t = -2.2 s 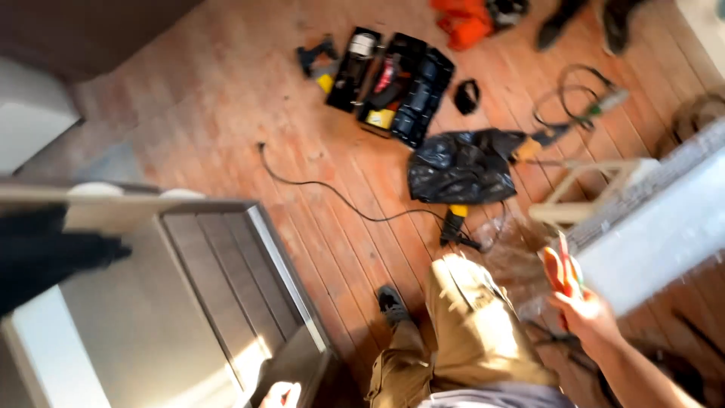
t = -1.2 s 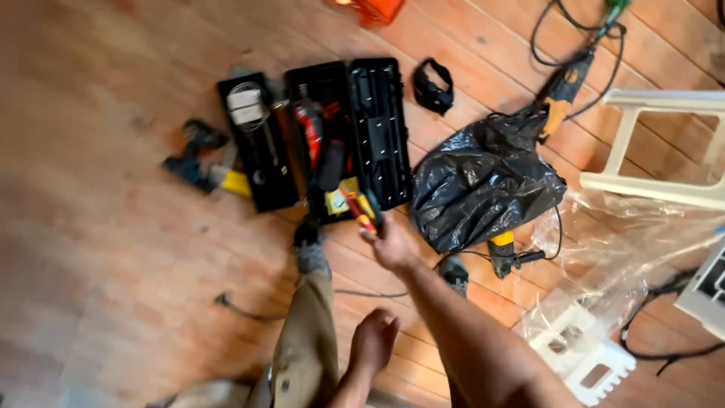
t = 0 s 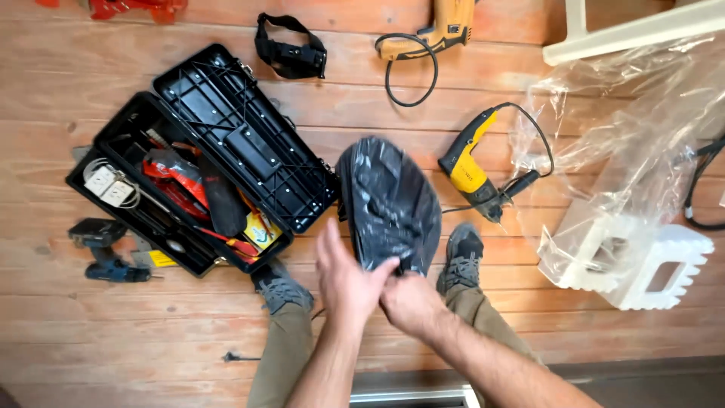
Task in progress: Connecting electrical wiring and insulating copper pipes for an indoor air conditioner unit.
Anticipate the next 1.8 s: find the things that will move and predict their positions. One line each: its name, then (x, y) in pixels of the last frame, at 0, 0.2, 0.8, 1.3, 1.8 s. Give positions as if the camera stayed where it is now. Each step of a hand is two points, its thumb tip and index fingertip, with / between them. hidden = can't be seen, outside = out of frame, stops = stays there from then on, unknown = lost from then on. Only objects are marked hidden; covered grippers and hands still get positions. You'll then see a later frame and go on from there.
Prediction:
black plastic bag: (389, 206) (411, 212) (395, 229) (375, 250) (387, 207)
left hand: (389, 266)/(335, 225) (368, 219)/(364, 214) (364, 253)/(366, 268) (291, 261)/(310, 268) (268, 239)/(281, 242)
right hand: (387, 302)/(380, 284) (405, 291)/(408, 284) (375, 231)/(369, 229) (400, 258)/(405, 258) (391, 226)/(386, 216)

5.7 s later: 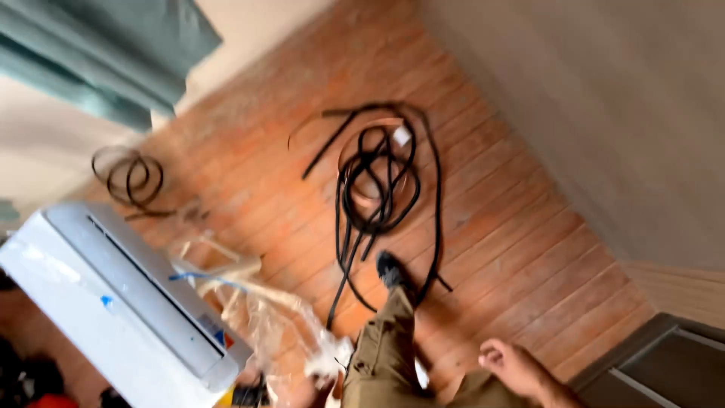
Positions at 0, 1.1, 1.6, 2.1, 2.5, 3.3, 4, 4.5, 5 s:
coiled copper pipe: (376, 164) (321, 165) (317, 239) (367, 248) (408, 256) (448, 383) outside outside outside
black foam insulation tube: (379, 187) (330, 170) (303, 225) (446, 309) outside outside outside outside outside
black foam insulation tube: (368, 210) (352, 157) (356, 235) (426, 367) (461, 304) (418, 378) stops
right hand: (486, 360)/(488, 354) (357, 209)/(363, 206) (401, 255)/(387, 247) unknown

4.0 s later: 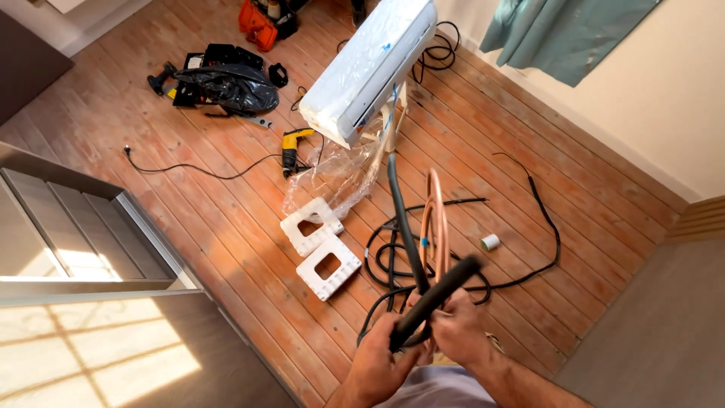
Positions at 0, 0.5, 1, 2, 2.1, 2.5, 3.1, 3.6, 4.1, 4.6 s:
coiled copper pipe: (436, 238) (452, 208) (505, 216) (477, 228) (469, 235) (480, 222) (470, 202) (455, 230) (471, 219) (492, 209)
black foam insulation tube: (425, 300) (424, 236) (390, 251) (445, 188) (450, 193) (399, 201) (474, 280) (467, 319) (426, 172) (443, 172)
left hand: (421, 351)/(410, 328) (443, 244)/(429, 253) (393, 251)/(383, 239) (470, 194)/(464, 208) (471, 196)/(465, 210) (413, 195)/(408, 203) (490, 265)/(486, 264) (477, 304)/(479, 297) (426, 179)/(428, 152) (469, 154)/(466, 133)
right hand: (418, 300)/(419, 303) (453, 267)/(456, 259) (567, 256)/(563, 261) (468, 278)/(457, 277) (463, 245)/(449, 257) (475, 244)/(486, 264) (531, 138)/(512, 139) (473, 185)/(464, 204) (479, 198)/(484, 229) (500, 179)/(486, 197)

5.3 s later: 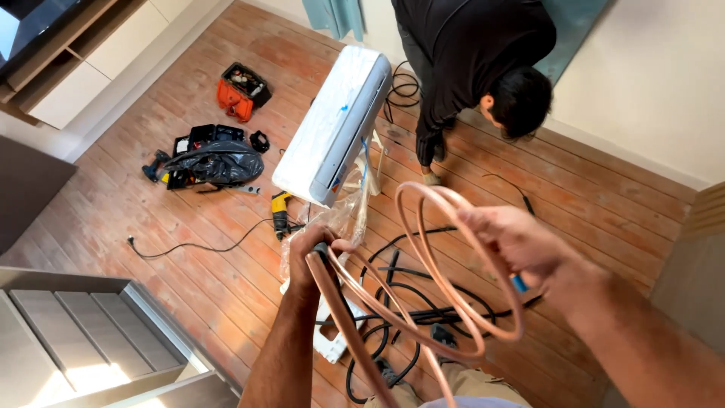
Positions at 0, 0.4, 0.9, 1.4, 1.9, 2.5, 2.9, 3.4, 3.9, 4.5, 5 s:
coiled copper pipe: (431, 278) (409, 271) (401, 255) (406, 304) (367, 295) (373, 281) (375, 275) (434, 243) (476, 272) (515, 272) (509, 262)
black foam insulation tube: (326, 266) (314, 252) (364, 295) (325, 275) (375, 306) (318, 328) (411, 357) (360, 377) (339, 351) (351, 335) (347, 289)
left hand: (342, 245)/(332, 250) (332, 228)/(327, 233) (361, 270)/(375, 279) (337, 269)/(325, 262) (391, 302)/(385, 311) (329, 308)/(334, 323) (415, 329)/(406, 333) (368, 369)/(363, 366) (350, 346)/(347, 344) (364, 326)/(357, 315) (367, 283)/(373, 282)
right hand: (461, 212)/(469, 239) (433, 233)/(436, 245) (430, 288)/(458, 298) (433, 388)/(453, 377) (399, 259)/(391, 283) (468, 287)/(456, 323) (460, 298)/(456, 283) (425, 229)/(430, 251) (516, 242)/(508, 242) (600, 266)/(598, 283) (600, 211)/(587, 229)

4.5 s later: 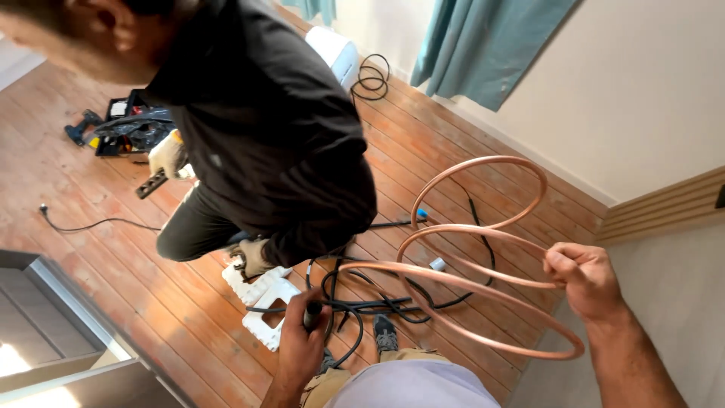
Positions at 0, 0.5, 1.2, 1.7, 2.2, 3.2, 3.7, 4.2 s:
coiled copper pipe: (476, 258) (472, 248) (445, 242) (417, 258) (425, 248) (398, 253) (391, 259) (382, 279)
black foam insulation tube: (313, 315) (311, 268) (281, 296) (245, 315) (264, 310) (259, 306) (268, 316) (319, 338)
left hand: (326, 306)/(320, 295) (333, 263)/(338, 262) (308, 286)/(315, 276) (253, 312)/(249, 309) (281, 303)/(278, 301) (278, 299)/(278, 301) (297, 308)/(283, 312) (342, 350)/(328, 345)
right hand: (552, 255)/(548, 271) (555, 205)/(542, 221) (510, 215)/(527, 177) (480, 240)/(468, 215) (523, 220)/(516, 213) (498, 237)/(494, 223) unknown

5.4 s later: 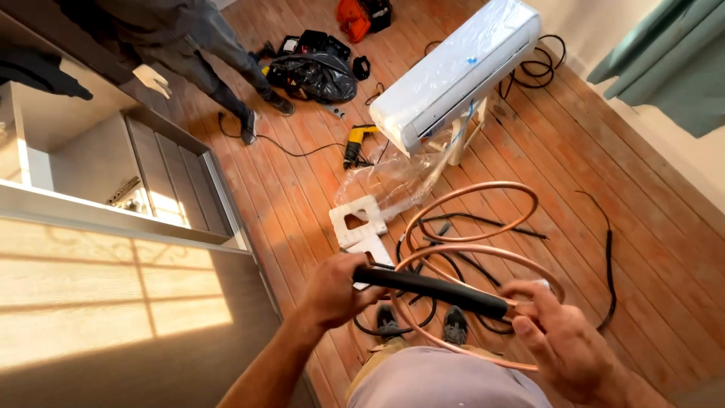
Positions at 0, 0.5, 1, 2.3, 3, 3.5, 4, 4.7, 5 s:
coiled copper pipe: (476, 266) (440, 263) (468, 240) (389, 269) (400, 271) (420, 260) (407, 249) (420, 256) (412, 261)
black foam insulation tube: (408, 283) (368, 261) (379, 258) (422, 302) (440, 301) (437, 312) (420, 309) (428, 281) (428, 294)
left hand: (392, 297)/(376, 281) (376, 258)/(351, 267) (377, 271)/(366, 265) (394, 304)/(365, 283) (390, 302)/(364, 306) (379, 303)/(352, 298) (419, 322)/(397, 304) (380, 288)/(368, 283) (412, 296)/(395, 295)
right hand: (516, 322)/(510, 297) (530, 324)/(498, 310) (546, 292)/(554, 285) (469, 310)/(484, 297) (487, 274)/(499, 271) (488, 276)/(520, 289) (443, 295)/(454, 296) (471, 252)/(488, 261) (463, 272)/(471, 275)

